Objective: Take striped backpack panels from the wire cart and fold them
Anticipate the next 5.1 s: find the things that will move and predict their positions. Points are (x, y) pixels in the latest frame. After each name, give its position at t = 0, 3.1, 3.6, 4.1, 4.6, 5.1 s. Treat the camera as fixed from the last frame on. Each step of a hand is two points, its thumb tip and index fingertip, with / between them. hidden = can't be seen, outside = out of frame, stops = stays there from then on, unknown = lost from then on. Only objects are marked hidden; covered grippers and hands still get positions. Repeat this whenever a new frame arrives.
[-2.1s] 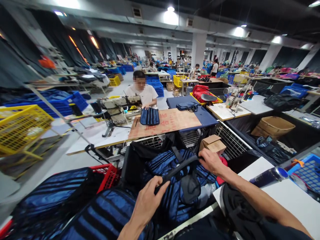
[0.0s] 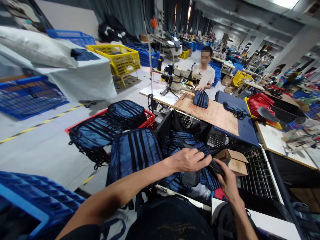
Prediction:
blue striped backpack panel: (202, 167) (141, 151) (140, 157) stops
blue striped backpack panel: hidden (190, 153) (203, 154) (198, 161) (197, 152) (195, 155)
left hand: (201, 160)/(207, 159) (148, 161)/(147, 154) (189, 148)/(190, 150) (201, 151)/(198, 150) (190, 132)/(190, 132) (201, 152)/(197, 153)
right hand: (217, 171)/(215, 163) (196, 155)/(196, 157) (213, 167)/(215, 168) (210, 176)/(206, 180) (204, 169)/(204, 165) (197, 169)/(198, 163)

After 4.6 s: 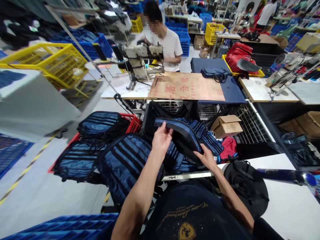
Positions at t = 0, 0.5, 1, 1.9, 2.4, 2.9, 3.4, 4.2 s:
blue striped backpack panel: (181, 139) (180, 143) (174, 144) (185, 151) (178, 143) (214, 139) (188, 140) (187, 163)
left hand: (165, 122)/(164, 123) (183, 139)/(181, 140) (162, 128)/(160, 132) (174, 138)/(172, 143) (186, 137)/(185, 141) (120, 140)/(115, 140) unknown
right hand: (194, 151)/(195, 146) (187, 155)/(187, 148) (189, 157)/(187, 148) (190, 156)/(187, 145) (189, 152)/(189, 143) unknown

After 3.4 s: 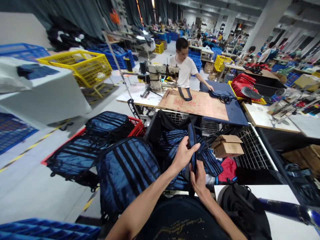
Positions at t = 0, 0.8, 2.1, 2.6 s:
blue striped backpack panel: (193, 152) (190, 174) (212, 173) (212, 161)
right hand: (193, 167)/(192, 160) (214, 179)/(215, 176) (227, 154)/(218, 144) (254, 143)/(250, 135)

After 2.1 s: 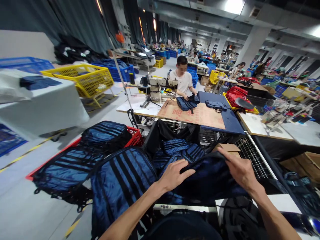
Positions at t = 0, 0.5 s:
blue striped backpack panel: (213, 179) (212, 167)
left hand: (193, 171)/(188, 173) (169, 161)/(167, 162)
right hand: (225, 160)/(217, 150) (249, 149)/(246, 142)

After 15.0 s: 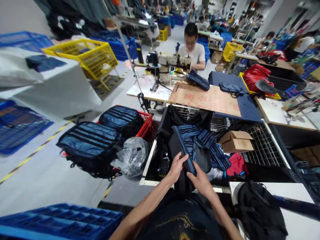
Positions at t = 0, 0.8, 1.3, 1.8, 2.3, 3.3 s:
blue striped backpack panel: (182, 155) (179, 163) (213, 169) (186, 164) (192, 192) (196, 170)
right hand: (188, 172)/(188, 160) (188, 171)/(187, 163) (231, 150)/(227, 152) (185, 179)/(188, 166) (213, 190)/(215, 181) (221, 155)/(223, 158)

